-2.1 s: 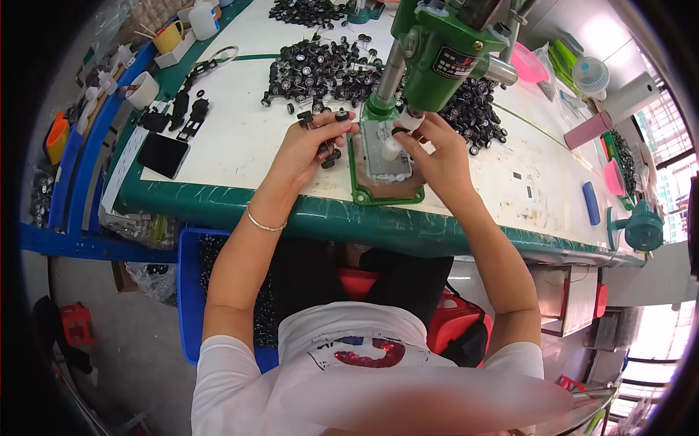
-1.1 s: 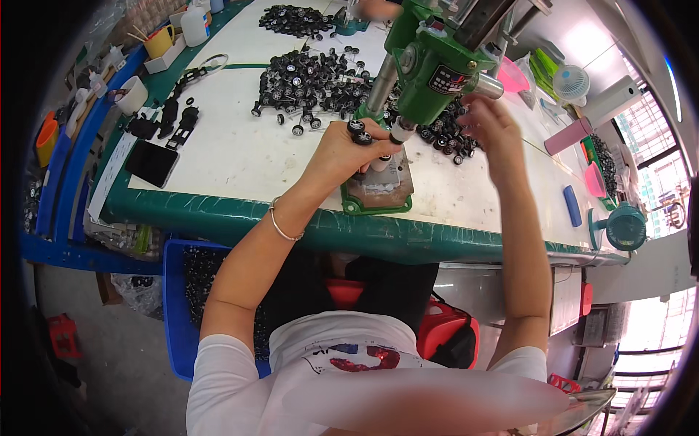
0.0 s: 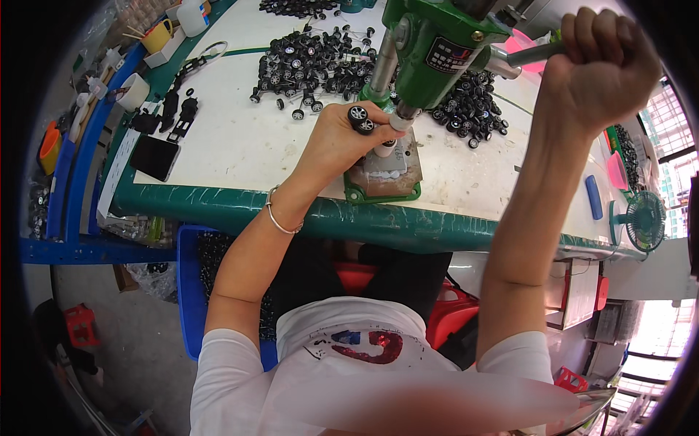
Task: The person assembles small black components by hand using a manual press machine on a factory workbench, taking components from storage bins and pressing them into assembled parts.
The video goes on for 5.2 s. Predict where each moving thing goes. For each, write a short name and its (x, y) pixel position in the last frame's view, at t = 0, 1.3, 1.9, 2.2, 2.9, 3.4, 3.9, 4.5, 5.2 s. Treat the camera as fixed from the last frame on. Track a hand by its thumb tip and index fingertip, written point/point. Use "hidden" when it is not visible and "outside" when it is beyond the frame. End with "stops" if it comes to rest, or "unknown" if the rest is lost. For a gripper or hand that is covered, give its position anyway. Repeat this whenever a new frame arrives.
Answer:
metal press lever: (552, 49) (519, 10) (518, 9) (518, 9) (518, 9) (518, 9) (526, 18) (530, 13) (544, 36)
bunch of finished wheel axles: (360, 120) (210, 253) hidden hidden hidden hidden hidden hidden hidden
axle with black wheel: hidden hidden hidden (331, 97) (360, 109) (387, 120) (406, 126) (400, 127) (393, 129)
left hand: (400, 135)/(395, 128) (213, 260)/(213, 240) (328, 114)/(330, 106) (329, 108)/(327, 102) (359, 119)/(358, 112) (379, 133)/(381, 125) (399, 136)/(401, 129) (399, 132)/(401, 125) (393, 132)/(394, 127)

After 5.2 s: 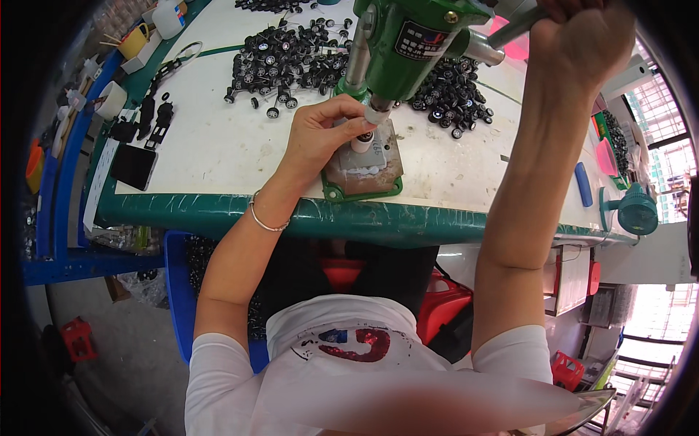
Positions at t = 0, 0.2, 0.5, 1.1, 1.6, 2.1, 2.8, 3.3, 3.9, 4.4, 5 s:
metal press lever: (533, 17) (530, 14) (527, 11) (520, 5) (495, 8) (506, 22) outside stops
axle with black wheel: (370, 123) (368, 123) (368, 125) (372, 120) (298, 117) (321, 96) (256, 103) (289, 94) (288, 116) (339, 112) (341, 108)
small black wheel: (365, 136) (365, 136) (365, 136) (366, 134) (314, 136) hidden hidden hidden hidden hidden hidden
axle with black wheel: hidden hidden hidden hidden hidden hidden (288, 103) (298, 106) (312, 110) (381, 107) (382, 109)
small black wheel: hidden hidden hidden hidden hidden hidden hidden (424, 111) (370, 120) (372, 125) (372, 125)
left hand: (370, 126)/(372, 120) (368, 126)/(370, 120) (368, 128)/(370, 122) (368, 125)/(372, 104) (312, 110)/(331, 112) (331, 92)/(350, 99) (281, 110)/(279, 97) (295, 102)/(285, 96) (316, 116)/(323, 103) (378, 118)/(381, 108) (387, 114)/(389, 106)

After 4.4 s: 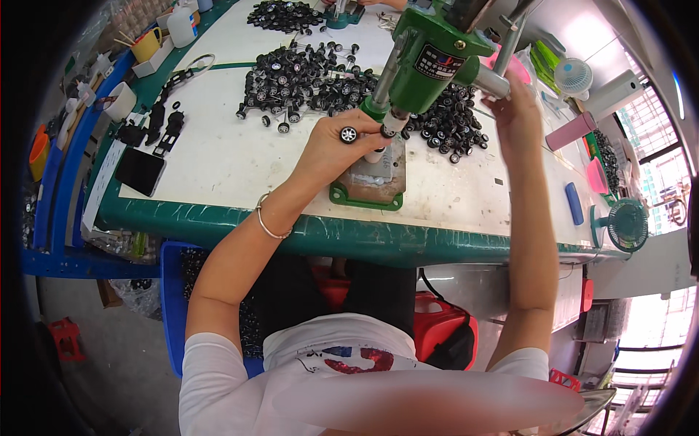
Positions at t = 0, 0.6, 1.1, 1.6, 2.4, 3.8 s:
metal press lever: (513, 31) (519, 35) (531, 50) (521, 41) (511, 33) (512, 29)
axle with black wheel: (348, 135) (351, 131) (349, 134) (346, 138) (289, 111) (307, 133)
axle with black wheel: (387, 132) (388, 134) (385, 136) (384, 138) (300, 107) (325, 118)
small black wheel: (379, 149) (379, 149) (379, 149) (379, 149) (306, 133) hidden
left hand: (384, 142)/(387, 133) (393, 139)/(394, 131) (389, 141)/(392, 134) (387, 144)/(390, 135) (316, 106)/(316, 102) (336, 135)/(333, 132)
right hand: (507, 76)/(489, 65) outside unknown

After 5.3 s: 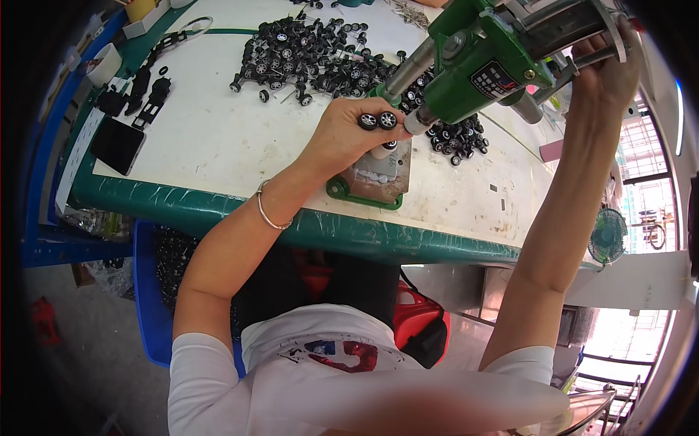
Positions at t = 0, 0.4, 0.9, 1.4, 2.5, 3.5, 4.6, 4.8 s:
metal press lever: (573, 68) (591, 120) (621, 140) (565, 38) (528, 27) stops
axle with black wheel: (367, 121) (360, 125) (375, 119) (300, 129) hidden hidden hidden hidden
axle with black wheel: (387, 120) (379, 124) (391, 116) (308, 115) hidden hidden hidden hidden
axle with black wheel: (404, 130) (397, 133) (408, 120) (326, 107) hidden hidden hidden hidden
pile of loose black wheels: (457, 135) (457, 135) (457, 135) (457, 135) (457, 135) (420, 110) (457, 122) (458, 122)
left hand: (401, 135)/(403, 128) (396, 138)/(395, 130) (410, 135)/(405, 116) (329, 115)/(330, 108) (230, 118)/(228, 104) (228, 173)/(212, 155) (450, 198)/(460, 154) (446, 175)/(454, 138)
right hand: (623, 32)/(608, 23) (678, 134)/(652, 135) (653, 104)/(632, 128) (570, 11)/(565, 12) (500, 145)/(498, 138) (460, 60)/(452, 60) (457, 97)/(451, 94) (465, 97)/(455, 91)

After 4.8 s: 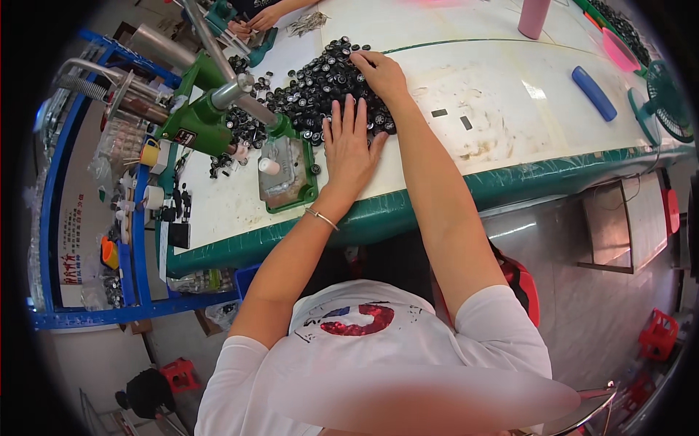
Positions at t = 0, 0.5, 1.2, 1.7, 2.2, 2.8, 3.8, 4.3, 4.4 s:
pile of loose black wheels: (333, 93) (335, 98) (327, 115) (329, 124) (323, 93) (335, 95) (328, 119) stops
left hand: (385, 135)/(361, 101) (389, 204)/(382, 162) (394, 213)/(378, 168) (387, 222)/(368, 170) (374, 212)/(363, 167) (356, 201)/(353, 171) (360, 217)/(363, 199) (235, 212)/(237, 204) (234, 202)/(236, 195)
right hand: (355, 56)/(357, 55) (397, 34)/(394, 33) (367, 102)/(378, 86) (357, 112)/(368, 92) (352, 102)/(361, 87) (350, 86)/(367, 70) (395, 70)/(401, 65) (368, 164)/(368, 151) (366, 162)/(366, 151)

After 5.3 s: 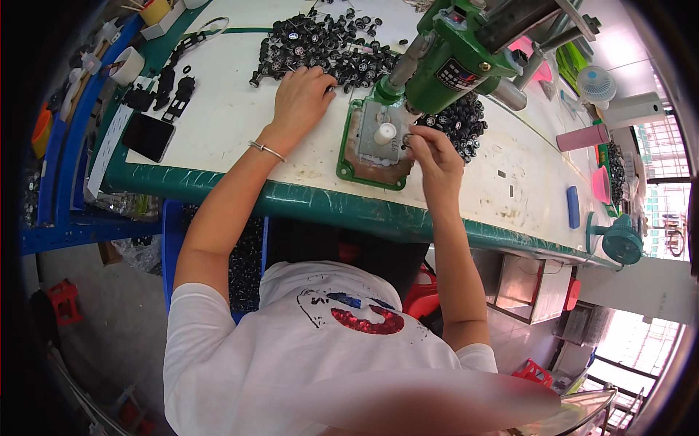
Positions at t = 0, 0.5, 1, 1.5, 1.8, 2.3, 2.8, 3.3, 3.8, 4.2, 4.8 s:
metal press lever: (546, 46) (546, 46) (546, 46) (556, 55) (557, 53) (560, 69) (564, 87) (571, 102) (552, 46) (534, 56) (534, 56)
axle with black wheel: (330, 88) (315, 100) (365, 111) (403, 122) (401, 123) (398, 125) (393, 127) (397, 125) (324, 83) (286, 94) (291, 101)
small black wheel: (407, 140) (387, 130) (389, 133) (389, 133) (389, 133) (389, 133) (389, 133) hidden hidden hidden hidden
left hand: (332, 95)/(332, 86) (317, 105)/(317, 97) (361, 123)/(364, 120) (401, 131)/(404, 124) (404, 129)/(409, 123) (400, 129)/(405, 122) (395, 129)/(401, 121) (398, 133)/(400, 116) (338, 92)/(341, 85) (292, 95)/(293, 86) (322, 109)/(325, 103)
right hand: (414, 142)/(412, 132) (393, 125)/(389, 118) (510, 125)/(499, 113) (599, 22)/(580, 13) unknown

